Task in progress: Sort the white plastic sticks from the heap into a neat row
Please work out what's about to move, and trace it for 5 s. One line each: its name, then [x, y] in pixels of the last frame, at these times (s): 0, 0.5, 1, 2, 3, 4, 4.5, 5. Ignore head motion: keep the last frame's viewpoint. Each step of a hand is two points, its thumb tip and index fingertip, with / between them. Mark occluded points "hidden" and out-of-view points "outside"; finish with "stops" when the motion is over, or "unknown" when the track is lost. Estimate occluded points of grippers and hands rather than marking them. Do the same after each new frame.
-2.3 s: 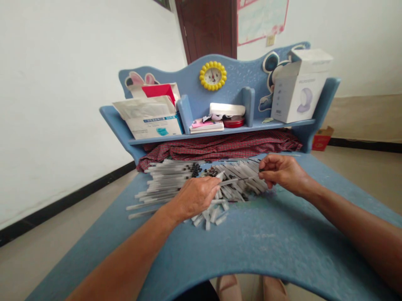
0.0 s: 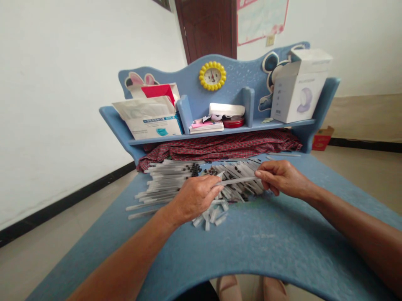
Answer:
translucent white plastic pen tube: [237, 181] [239, 192] [240, 197] [250, 170] hidden hidden hidden hidden
translucent white plastic pen tube: [144, 214] [144, 214] [144, 214] [144, 214] [151, 203] [153, 201] [243, 172] [243, 180]
left hand: [222, 187]/[223, 187] [231, 195]/[228, 201] [233, 200]/[223, 204] [228, 187]/[223, 185] [162, 206]/[172, 204] [173, 194]/[174, 194] [233, 181]/[237, 178] [236, 190]/[238, 186]
right hand: [254, 174]/[264, 185] [250, 195]/[252, 197] [248, 202]/[260, 203] [252, 169]/[257, 170] [261, 167]/[262, 172] [258, 167]/[261, 174] [250, 174]/[260, 190] [248, 179]/[259, 195]

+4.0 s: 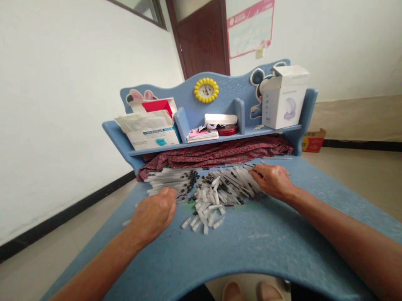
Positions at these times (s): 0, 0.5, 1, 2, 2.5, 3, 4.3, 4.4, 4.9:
translucent white plastic pen tube: [154, 209] [236, 177] [237, 184] [234, 185] stops
left hand: [172, 202]/[173, 201] [228, 186]/[232, 183] [231, 194]/[234, 190] [226, 192]/[224, 193] stops
right hand: [252, 172]/[255, 178] [243, 179]/[253, 193] [241, 183]/[253, 197] [245, 179]/[254, 189] [247, 173]/[251, 187] [245, 176]/[251, 188] [243, 181]/[245, 182] [244, 176]/[248, 187] [243, 182]/[250, 191]

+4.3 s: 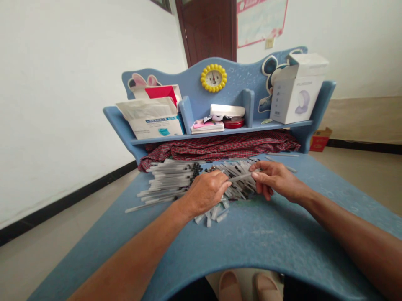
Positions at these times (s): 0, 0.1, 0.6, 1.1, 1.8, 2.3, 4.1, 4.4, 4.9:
translucent white plastic pen tube: [239, 177] [239, 178] [240, 179] [216, 166] [237, 182] [241, 194] [309, 173] [262, 179] [254, 173]
left hand: [229, 184]/[228, 187] [229, 184]/[228, 186] [230, 186]/[227, 188] [211, 170]/[210, 173] [230, 188]/[227, 190] [239, 195]/[235, 196] [161, 203]/[163, 215] [221, 190]/[218, 192] [231, 184]/[228, 182]
right hand: [250, 174]/[252, 177] [251, 170]/[254, 181] [249, 176]/[256, 185] [272, 149]/[279, 158] [253, 176]/[253, 173] [244, 197]/[249, 199] [311, 184]/[320, 195] [262, 176]/[267, 181] [257, 175]/[262, 177]

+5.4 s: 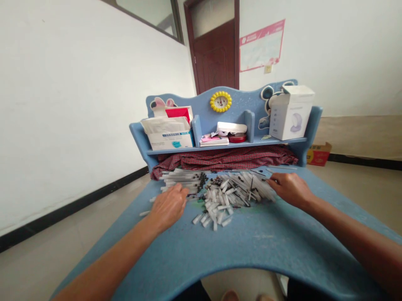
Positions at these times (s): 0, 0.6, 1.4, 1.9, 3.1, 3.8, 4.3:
translucent white plastic pen tube: [154, 211] [163, 206] [220, 193] [251, 190] stops
left hand: [184, 199]/[186, 197] [175, 203]/[182, 206] [232, 195]/[234, 196] [251, 199]/[252, 199] [242, 195]/[240, 198] stops
right hand: [268, 180]/[273, 187] [271, 180]/[276, 189] [259, 192]/[258, 192] [257, 195]/[259, 201] [263, 188]/[267, 193] [262, 188]/[263, 192] [262, 185]/[266, 197]

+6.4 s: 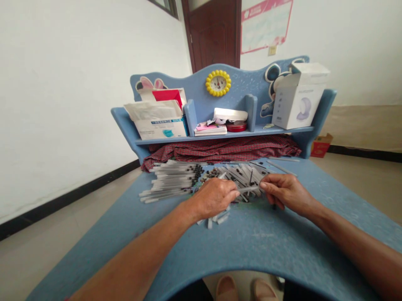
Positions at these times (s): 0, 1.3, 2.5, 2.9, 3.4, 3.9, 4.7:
translucent white plastic pen tube: [248, 189] [240, 185] [248, 198] [249, 199] [245, 215] [304, 197] [253, 182]
left hand: [237, 193]/[232, 199] [230, 188]/[225, 194] [239, 202]/[234, 204] [242, 202]/[233, 206] [235, 221]/[222, 228] [182, 213]/[169, 238] [227, 197]/[220, 196]
right hand: [259, 185]/[264, 195] [268, 179]/[275, 189] [257, 204]/[259, 209] [256, 206]/[261, 211] [259, 223]/[271, 230] [308, 212]/[319, 226] [255, 181]/[264, 183]

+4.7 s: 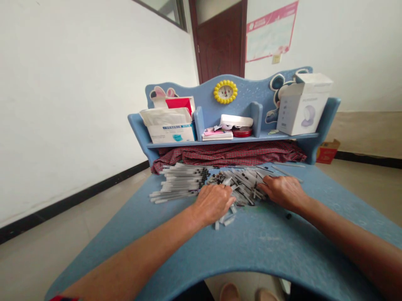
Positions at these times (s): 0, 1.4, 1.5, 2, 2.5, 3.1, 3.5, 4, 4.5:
translucent white plastic pen tube: hidden [176, 197] [177, 197] [252, 191] [257, 195] [253, 194] stops
left hand: [234, 199]/[227, 198] [190, 196]/[194, 196] [191, 195]/[193, 193] [247, 198]/[250, 199] [256, 204]/[261, 192] [243, 202]/[239, 204] stops
right hand: [261, 184]/[269, 187] [270, 182]/[275, 187] [270, 181]/[276, 186] [259, 198]/[260, 202] [259, 202]/[266, 212] [265, 186]/[276, 202] [265, 193]/[266, 197] [265, 189]/[271, 198] [265, 191]/[276, 202]

